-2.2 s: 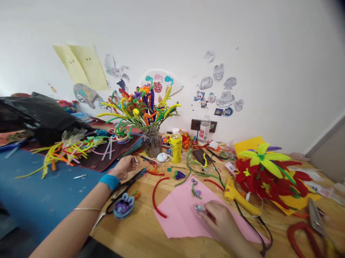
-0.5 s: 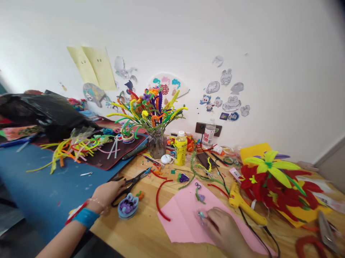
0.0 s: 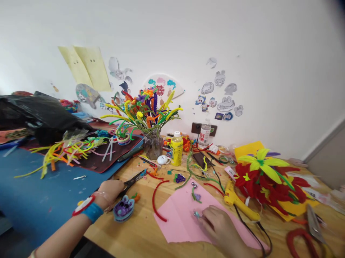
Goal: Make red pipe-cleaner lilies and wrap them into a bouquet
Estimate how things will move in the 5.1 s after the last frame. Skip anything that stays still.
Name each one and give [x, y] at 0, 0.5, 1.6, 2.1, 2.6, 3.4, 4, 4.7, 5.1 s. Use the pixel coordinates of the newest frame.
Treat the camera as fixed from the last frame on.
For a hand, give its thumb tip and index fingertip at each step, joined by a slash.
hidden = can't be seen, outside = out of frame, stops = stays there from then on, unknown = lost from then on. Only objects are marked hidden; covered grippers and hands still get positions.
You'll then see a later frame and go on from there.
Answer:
light blue googly-eyed ornament: [197, 214] [199, 208] hidden hidden [212, 200] [211, 198] stops
bunch of silver hair clips: hidden hidden [204, 205] [202, 205] [189, 203] [192, 207] [192, 199] [188, 205] [188, 205]
left hand: [120, 194]/[119, 198] [125, 184]/[120, 183] [208, 193]/[212, 199] [202, 189]/[207, 197] [193, 188]/[193, 193] [192, 209]/[195, 193] [182, 207]/[188, 203] [175, 189]/[177, 192] [177, 191]/[180, 192]
right hand: [201, 217]/[205, 225] [204, 211]/[207, 220] [203, 209]/[203, 193] [203, 211]/[200, 199] [211, 202]/[208, 190] [212, 203]/[204, 196] [195, 209]/[199, 212] [206, 211]/[203, 215] [248, 211]/[242, 200]

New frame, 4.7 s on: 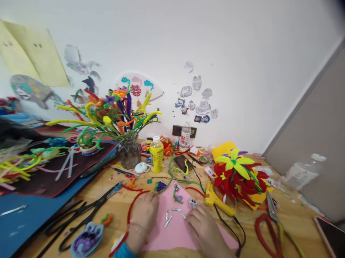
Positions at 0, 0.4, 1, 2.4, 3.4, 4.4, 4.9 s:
small purple and green pipe-cleaner flower: [178, 199] [178, 199] hidden [192, 204] [191, 207] [193, 208] [190, 206]
silver hair clip: [184, 216] [184, 216] [184, 216] hidden hidden [182, 204] [184, 213]
right hand: [188, 219]/[185, 224] [225, 208]/[220, 198] [201, 217]/[198, 213] [195, 209]/[195, 209] [193, 212]/[192, 205] [197, 211]/[197, 212] [192, 211]/[194, 215]

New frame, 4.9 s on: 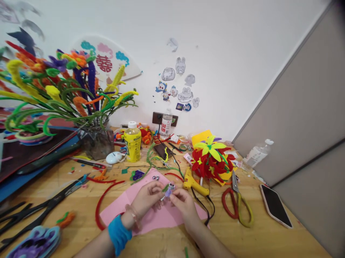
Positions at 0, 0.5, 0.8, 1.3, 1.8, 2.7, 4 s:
left hand: [170, 191]/[164, 191] [170, 197]/[171, 188] [167, 192]/[167, 192] [166, 191]/[168, 193] [167, 190]/[165, 197] [170, 193]/[168, 198] [163, 185]/[163, 188]

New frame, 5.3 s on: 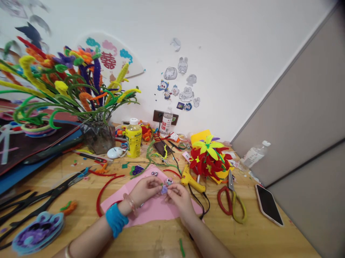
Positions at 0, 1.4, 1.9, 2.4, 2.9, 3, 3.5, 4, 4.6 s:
yellow hot glue gun: [190, 181] [190, 181] [188, 178] [193, 178] [190, 185] [189, 187] [186, 188] stops
small purple and green pipe-cleaner flower: [164, 189] [164, 191] [158, 203] stops
silver hair clip: hidden hidden [162, 187] [157, 180] [163, 185] [163, 185] [165, 188] stops
left hand: [166, 187]/[161, 186] [165, 189]/[164, 188] [162, 191]/[161, 192] [158, 176]/[156, 179] [163, 182]/[160, 184] [162, 182]/[161, 183] [164, 185]/[163, 187] [163, 184]/[164, 182] [161, 183]/[162, 180]
right hand: [168, 189]/[169, 189] [166, 192]/[166, 187] [194, 186]/[190, 176] [192, 183]/[191, 178] [190, 190]/[186, 192] [189, 192]/[186, 193] [186, 194]/[185, 194] stops

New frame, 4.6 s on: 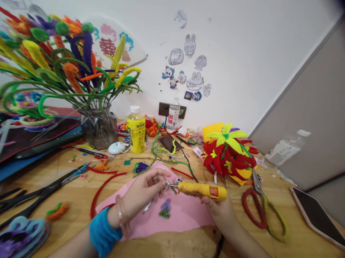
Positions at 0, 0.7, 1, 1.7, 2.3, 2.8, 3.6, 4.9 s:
yellow hot glue gun: [202, 190] [202, 190] [202, 190] [202, 191] [199, 193] [197, 182] [206, 185] [206, 185]
small purple and green pipe-cleaner flower: [165, 208] [165, 208] [165, 208] [165, 208] [165, 208] [165, 208] [170, 209] [177, 190]
silver hair clip: [171, 188] [168, 185] [167, 184] [165, 181] [163, 179] [161, 176] [163, 179] [167, 181]
left hand: [169, 182]/[169, 179] [166, 180]/[167, 176] [165, 179]/[165, 175] [163, 177]/[164, 174] [161, 176]/[162, 170] [158, 173]/[159, 167] [161, 177]/[163, 170] [162, 179]/[164, 172]
right hand: [203, 197]/[201, 201] [202, 196]/[202, 200] [202, 196]/[204, 201] [202, 196]/[204, 199] [197, 197]/[204, 200] [189, 193]/[190, 176] [175, 210]/[171, 207] [184, 194]/[183, 202]

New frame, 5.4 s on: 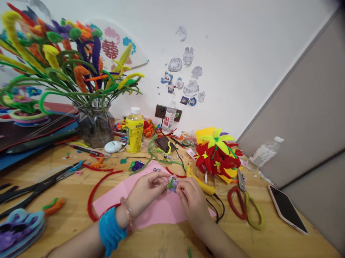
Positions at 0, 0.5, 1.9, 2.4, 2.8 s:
small purple and green pipe-cleaner flower: [172, 185] [171, 187] [168, 188] stops
right hand: [179, 187]/[177, 194] [177, 188]/[175, 195] [175, 198]/[167, 191] [175, 202]/[165, 196] [177, 200]/[166, 192]

